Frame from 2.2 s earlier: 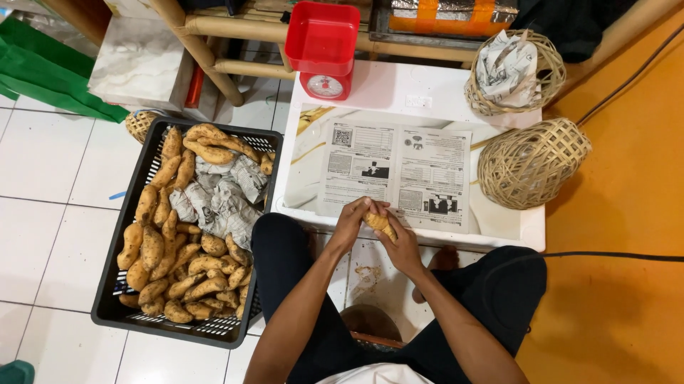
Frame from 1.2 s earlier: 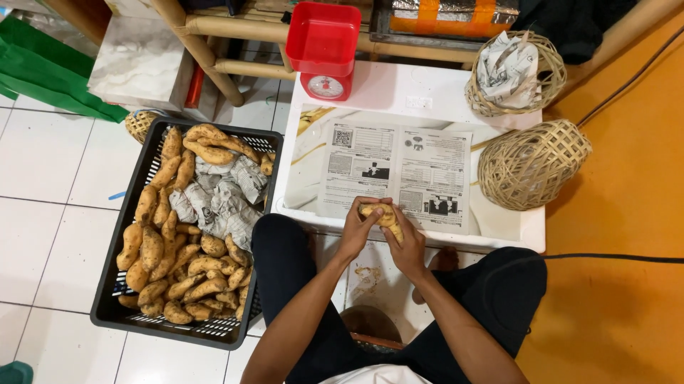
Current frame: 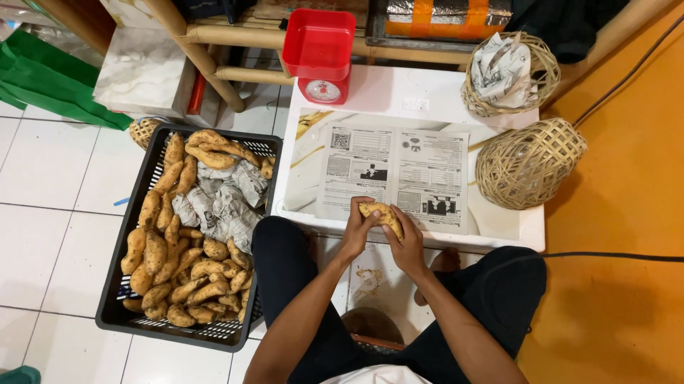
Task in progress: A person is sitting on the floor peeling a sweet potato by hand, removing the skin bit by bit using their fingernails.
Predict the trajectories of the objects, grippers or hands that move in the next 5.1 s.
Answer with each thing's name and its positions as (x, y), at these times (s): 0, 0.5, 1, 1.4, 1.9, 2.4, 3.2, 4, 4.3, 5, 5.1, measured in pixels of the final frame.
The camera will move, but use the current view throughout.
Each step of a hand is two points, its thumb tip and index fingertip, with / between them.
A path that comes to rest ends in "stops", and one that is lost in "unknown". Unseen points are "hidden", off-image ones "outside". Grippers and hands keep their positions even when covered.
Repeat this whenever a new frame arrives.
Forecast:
curved yellow sweet potato: (384, 214) (386, 215) (390, 219) (390, 220) (371, 226) (375, 214) (380, 221) (373, 224) (376, 222) stops
left hand: (379, 209)/(372, 200) (379, 210)/(383, 198) (385, 219)/(389, 206) (385, 219)/(388, 206) (353, 202)/(366, 206) (380, 215)/(372, 191) (370, 204)/(379, 206) (363, 201)/(372, 209) (389, 217)/(379, 203) (379, 212)/(375, 205) (387, 218)/(376, 206)
right hand: (386, 225)/(391, 205) (394, 218)/(389, 203) (398, 222)/(391, 208) (397, 222)/(389, 207) (374, 230)/(371, 203) (374, 232)/(382, 207) (378, 227)/(379, 204) (370, 234)/(370, 207) (373, 237)/(386, 217) (377, 228)/(377, 204) (374, 232)/(377, 205)

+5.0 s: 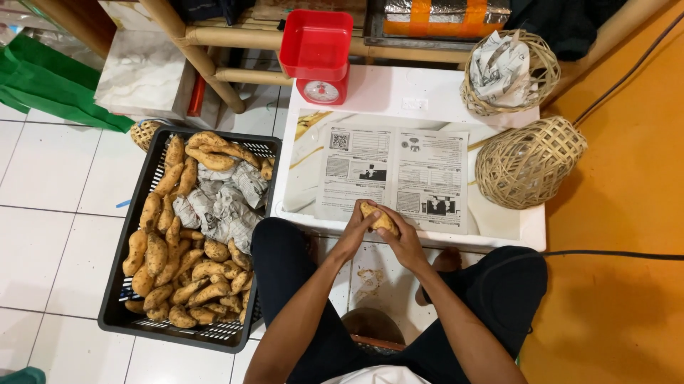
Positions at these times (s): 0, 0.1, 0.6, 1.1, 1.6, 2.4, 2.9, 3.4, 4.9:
curved yellow sweet potato: (379, 219) (378, 220) (380, 221) (375, 221) (382, 216) (378, 223) (383, 218) (382, 219) (389, 237)
left hand: (379, 212)/(375, 206) (387, 218)/(376, 206) (364, 204)/(377, 205) (385, 214)/(377, 208) (379, 215)/(377, 201) (373, 202)/(384, 206) (382, 215)/(383, 202) (376, 209)/(383, 198) (388, 234)/(389, 221)
right hand: (377, 228)/(377, 204) (374, 232)/(377, 205) (374, 233)/(382, 206) (370, 233)/(376, 207) (376, 228)/(380, 203) (371, 235)/(378, 206) (377, 231)/(387, 202) (374, 232)/(384, 204) (397, 218)/(379, 235)

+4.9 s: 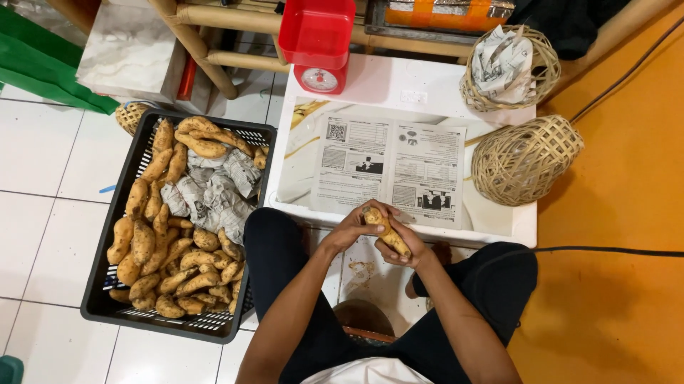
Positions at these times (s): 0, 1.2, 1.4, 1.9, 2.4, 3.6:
curved yellow sweet potato: (386, 230) (374, 211) (369, 206) (377, 200) (366, 201) (388, 213)
left hand: (386, 228)/(387, 215) (377, 213)/(382, 197) (371, 207)/(369, 189) (371, 206)/(371, 185) (369, 200)/(366, 186) (385, 226)/(386, 204)
right hand: (393, 212)/(374, 228) (389, 208)/(383, 229) (369, 224)/(373, 218) (393, 211)/(381, 229) (381, 210)/(373, 227) (409, 198)/(403, 214)

